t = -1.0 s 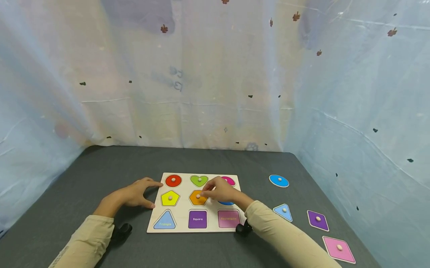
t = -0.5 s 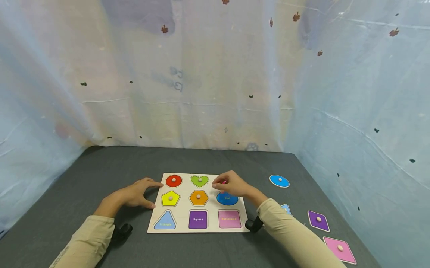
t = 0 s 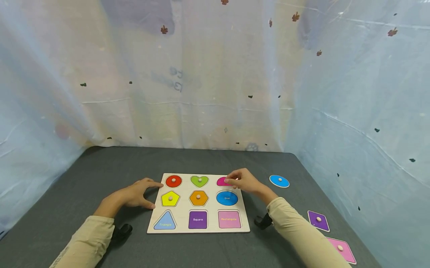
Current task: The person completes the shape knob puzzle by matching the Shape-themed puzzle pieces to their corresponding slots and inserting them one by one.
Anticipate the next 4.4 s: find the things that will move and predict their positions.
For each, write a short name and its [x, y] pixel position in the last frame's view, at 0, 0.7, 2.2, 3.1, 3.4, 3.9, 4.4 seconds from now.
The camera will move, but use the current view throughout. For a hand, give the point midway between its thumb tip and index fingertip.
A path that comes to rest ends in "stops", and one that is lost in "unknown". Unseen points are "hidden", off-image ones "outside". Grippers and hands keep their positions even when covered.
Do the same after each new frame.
right hand: [223, 182] [240, 176] [263, 172] [277, 177] stops

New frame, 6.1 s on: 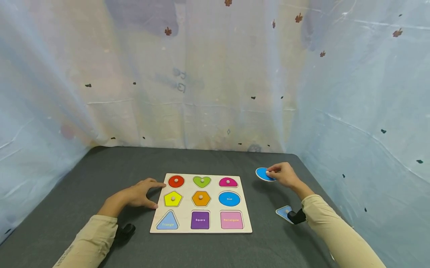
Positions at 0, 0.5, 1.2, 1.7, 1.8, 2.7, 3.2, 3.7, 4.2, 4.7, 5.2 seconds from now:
blue oval puzzle piece: [266, 174] [263, 174] [259, 176] [255, 178] [254, 179] [245, 185] [239, 190] [234, 195] [229, 198] stops
right hand: [265, 173] [262, 174] [258, 174] [254, 178] [253, 178] [243, 184] [237, 189] [232, 194] [228, 197] stops

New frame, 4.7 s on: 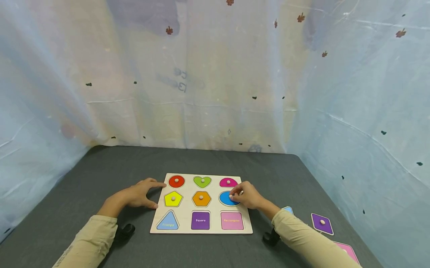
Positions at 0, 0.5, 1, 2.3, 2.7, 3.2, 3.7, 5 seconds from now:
right hand: [227, 198] [227, 198] [230, 195] [256, 192] [263, 195] [273, 200] [283, 210] [285, 213]

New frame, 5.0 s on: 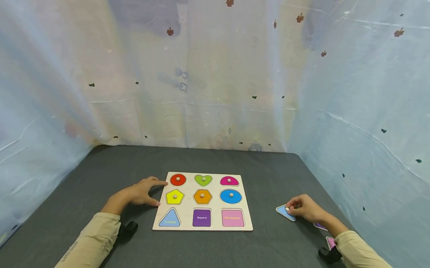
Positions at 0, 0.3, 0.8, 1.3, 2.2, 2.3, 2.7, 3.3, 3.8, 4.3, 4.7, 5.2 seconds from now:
light blue triangle puzzle piece: [287, 212] [284, 208] [274, 202] [259, 198] [235, 195] [233, 195] [226, 196] [216, 196] [209, 196] [201, 198] [194, 200] [187, 204]
right hand: [284, 211] [283, 208] [273, 202] [258, 199] [233, 196] [231, 196] [223, 196] [212, 196] [205, 197] [198, 198] [191, 200] [183, 204]

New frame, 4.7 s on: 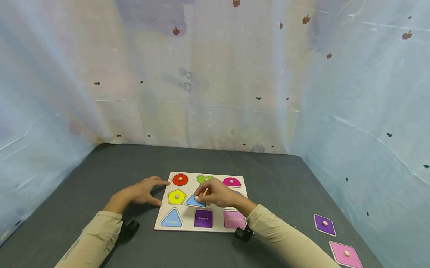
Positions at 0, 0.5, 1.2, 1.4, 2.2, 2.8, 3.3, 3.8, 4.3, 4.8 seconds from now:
light blue triangle puzzle piece: [196, 200] [188, 204] [176, 213] [174, 216] stops
right hand: [193, 200] [184, 204] [172, 213] [170, 216] [168, 218] [167, 220] [168, 216] [179, 206] [200, 198] [218, 195]

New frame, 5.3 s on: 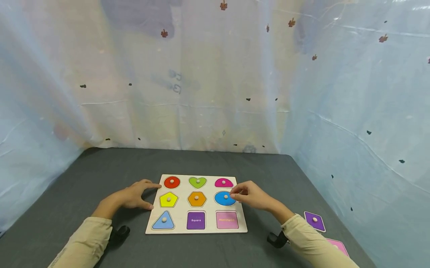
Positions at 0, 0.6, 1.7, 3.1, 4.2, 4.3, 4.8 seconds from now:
right hand: [228, 198] [249, 198] [276, 196] [312, 217] [313, 221] [314, 221] [311, 217]

